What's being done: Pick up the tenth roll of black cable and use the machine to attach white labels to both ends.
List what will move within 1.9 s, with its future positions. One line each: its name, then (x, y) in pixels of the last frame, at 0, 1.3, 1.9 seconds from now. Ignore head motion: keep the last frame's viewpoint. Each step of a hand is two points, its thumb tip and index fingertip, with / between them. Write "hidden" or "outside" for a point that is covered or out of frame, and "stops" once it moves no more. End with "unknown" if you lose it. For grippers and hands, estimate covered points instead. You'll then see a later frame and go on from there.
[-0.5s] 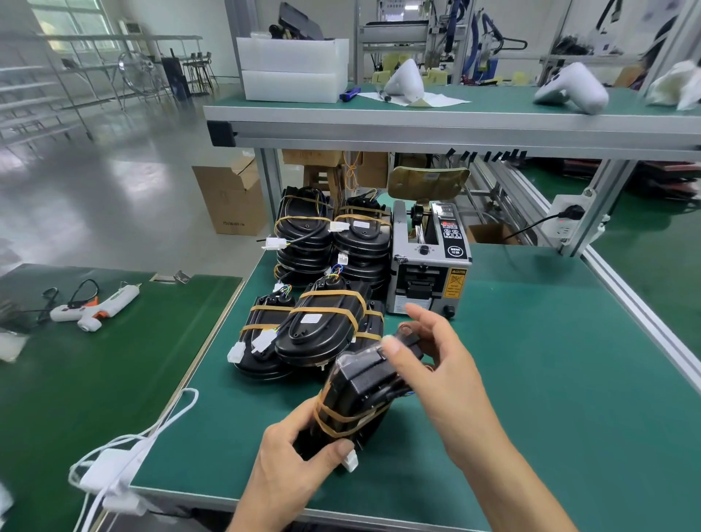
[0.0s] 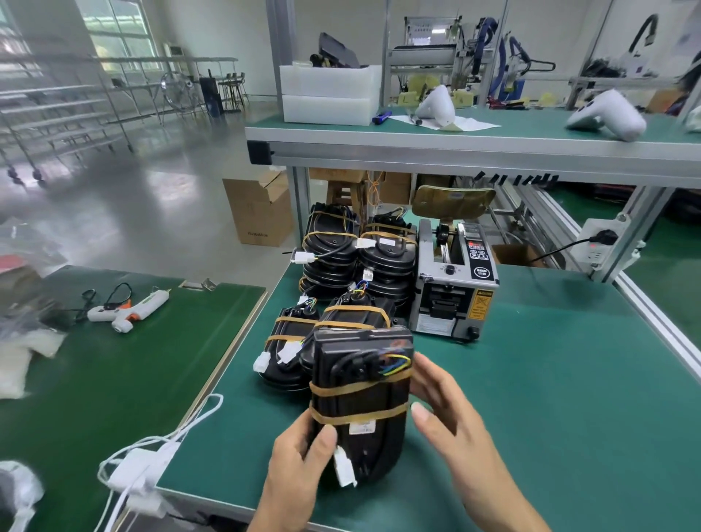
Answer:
black oval cable unit bundle with rubber bands: (360, 404) (299, 441) (299, 444)
left hand: (336, 423)/(344, 394) (305, 455)/(319, 488) (316, 471)/outside
right hand: (406, 410)/(409, 358) (356, 436)/(356, 408) (358, 440)/(357, 409)

